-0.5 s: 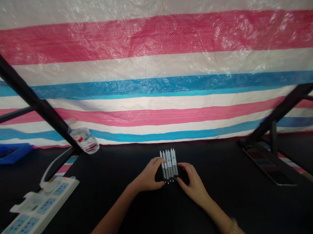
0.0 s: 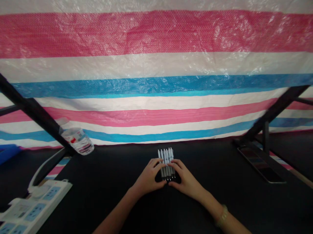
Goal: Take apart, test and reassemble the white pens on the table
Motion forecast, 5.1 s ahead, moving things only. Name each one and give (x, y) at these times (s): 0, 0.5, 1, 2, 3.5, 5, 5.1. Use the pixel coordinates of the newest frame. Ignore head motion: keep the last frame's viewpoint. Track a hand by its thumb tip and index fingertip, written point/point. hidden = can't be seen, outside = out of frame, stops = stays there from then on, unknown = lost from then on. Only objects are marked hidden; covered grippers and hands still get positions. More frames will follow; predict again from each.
white pen with grey grip: (161, 165) (161, 162) (161, 165) (164, 168) (163, 175) (159, 172) (158, 171)
left hand: (164, 182)/(168, 166) (159, 165)/(165, 162) (160, 167)/(166, 166) (158, 162)/(158, 151) (164, 163)/(167, 162) (158, 158)/(160, 157) (155, 156)/(158, 155)
right hand: (171, 183)/(167, 165) (173, 172)/(169, 163) (179, 163)/(176, 162) (167, 177)/(164, 187) (165, 188)/(162, 193) (163, 200)/(165, 199) (163, 202)/(165, 200)

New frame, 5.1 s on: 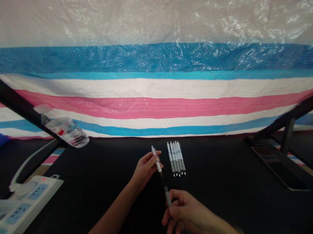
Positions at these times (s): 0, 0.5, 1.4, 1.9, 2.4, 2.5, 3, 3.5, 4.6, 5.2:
white pen with grey grip: (160, 172) (160, 171) (167, 180) (165, 176) (165, 176) (165, 177) (166, 175) (164, 176) (162, 173) (161, 157)
left hand: (158, 155)/(161, 153) (156, 154)/(159, 152) (166, 166)/(168, 167) (164, 162)/(166, 159) (165, 163)/(167, 159) (165, 163)/(167, 158) (166, 164)/(168, 158) (165, 163)/(160, 149) (161, 159)/(155, 150) (159, 157)/(157, 144)
right hand: (167, 213)/(169, 206) (165, 215)/(168, 207) (170, 193)/(166, 200) (171, 188)/(166, 200) (169, 196)/(169, 201) (169, 195)/(169, 203) (169, 193)/(169, 208) (170, 192)/(168, 193) (172, 192)/(168, 193) (174, 188)/(168, 187)

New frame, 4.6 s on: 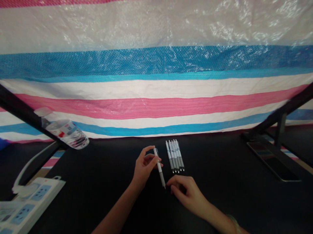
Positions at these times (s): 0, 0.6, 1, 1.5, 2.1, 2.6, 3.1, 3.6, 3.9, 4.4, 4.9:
white pen with grey grip: (160, 168) (159, 154) (163, 159) stops
white pen with grey grip: (170, 157) (170, 157) (170, 157) (170, 160) (180, 170) (163, 171) (165, 175) (163, 173) stops
left hand: (160, 157)/(154, 148) (158, 155)/(156, 143) (163, 167)/(169, 164) (164, 168)/(170, 165) (161, 157)/(162, 156) (158, 158)/(161, 158) (164, 162)/(164, 165) (162, 159)/(162, 160) stops
right hand: (171, 187)/(167, 189) (173, 184)/(167, 183) (176, 178)/(166, 171) (170, 182)/(166, 180) (188, 187)/(189, 188) (174, 181)/(161, 183) (170, 186)/(167, 200) (170, 183)/(164, 190) (168, 188)/(164, 193) stops

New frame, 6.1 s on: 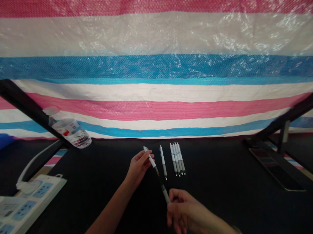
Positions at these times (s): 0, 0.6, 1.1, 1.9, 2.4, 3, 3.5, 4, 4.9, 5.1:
white pen with grey grip: (156, 169) (163, 177) (163, 176) (162, 175) (161, 174) (161, 176) (162, 176) (158, 175) (158, 173) (157, 172)
left hand: (151, 151)/(151, 152) (163, 164)/(162, 165) (161, 163)/(162, 163) (160, 161)/(161, 162) (159, 161)/(160, 161) (159, 161)/(160, 161) (161, 163)/(162, 163) (160, 159)/(156, 150) (157, 157)/(153, 151) (156, 156)/(152, 150)
right hand: (166, 207)/(170, 202) (169, 195)/(172, 199) (171, 190)/(166, 199) (170, 190)/(168, 198) (171, 186)/(165, 195) (168, 194)/(168, 200) (168, 193)/(170, 204) (167, 199)/(162, 197) stops

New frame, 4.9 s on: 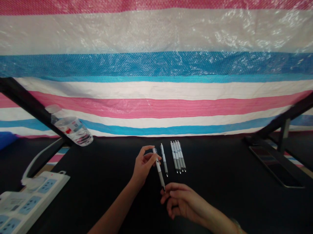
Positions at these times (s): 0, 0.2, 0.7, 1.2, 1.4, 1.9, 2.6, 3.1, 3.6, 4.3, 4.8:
white pen with grey grip: (159, 169) (158, 168) (158, 161) (162, 163) stops
white pen with grey grip: (175, 157) (175, 157) (175, 157) (175, 157) (175, 157) (172, 159) (180, 165) (165, 170) (163, 174) stops
left hand: (158, 154)/(154, 148) (157, 153)/(153, 147) (155, 153)/(150, 142) (166, 172)/(167, 155) (169, 187)/(171, 167) (167, 178)/(172, 169) (165, 169)/(168, 158) (161, 157)/(159, 157) (161, 160)/(164, 157) (164, 161)/(164, 162) (163, 160)/(163, 160)
right hand: (169, 194)/(164, 193) (169, 194)/(163, 194) (169, 195)/(163, 195) (175, 186)/(171, 185) (184, 177)/(173, 169) (175, 178)/(171, 177) (188, 175)/(183, 173) (175, 184)/(180, 188) (170, 189)/(161, 197) (168, 194)/(170, 204) (170, 186)/(165, 195)

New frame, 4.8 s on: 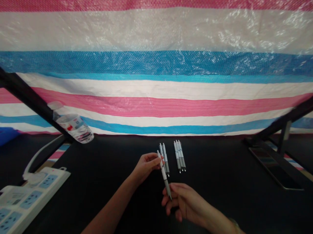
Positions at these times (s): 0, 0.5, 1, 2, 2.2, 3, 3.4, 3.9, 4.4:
white pen with grey grip: (164, 174) (165, 175) (164, 174) (158, 165) (158, 166) (164, 176) stops
left hand: (163, 159)/(163, 159) (163, 159)/(164, 159) (163, 158)/(163, 158) (151, 148)/(152, 148) (152, 148)/(153, 149) (162, 162)/(161, 163) stops
right hand: (170, 185)/(165, 193) (169, 186)/(165, 192) (169, 189)/(165, 193) (168, 203)/(170, 198) (168, 203)/(170, 197) (168, 192)/(170, 196) (168, 191)/(167, 193) (168, 191)/(168, 196) (169, 188)/(167, 197)

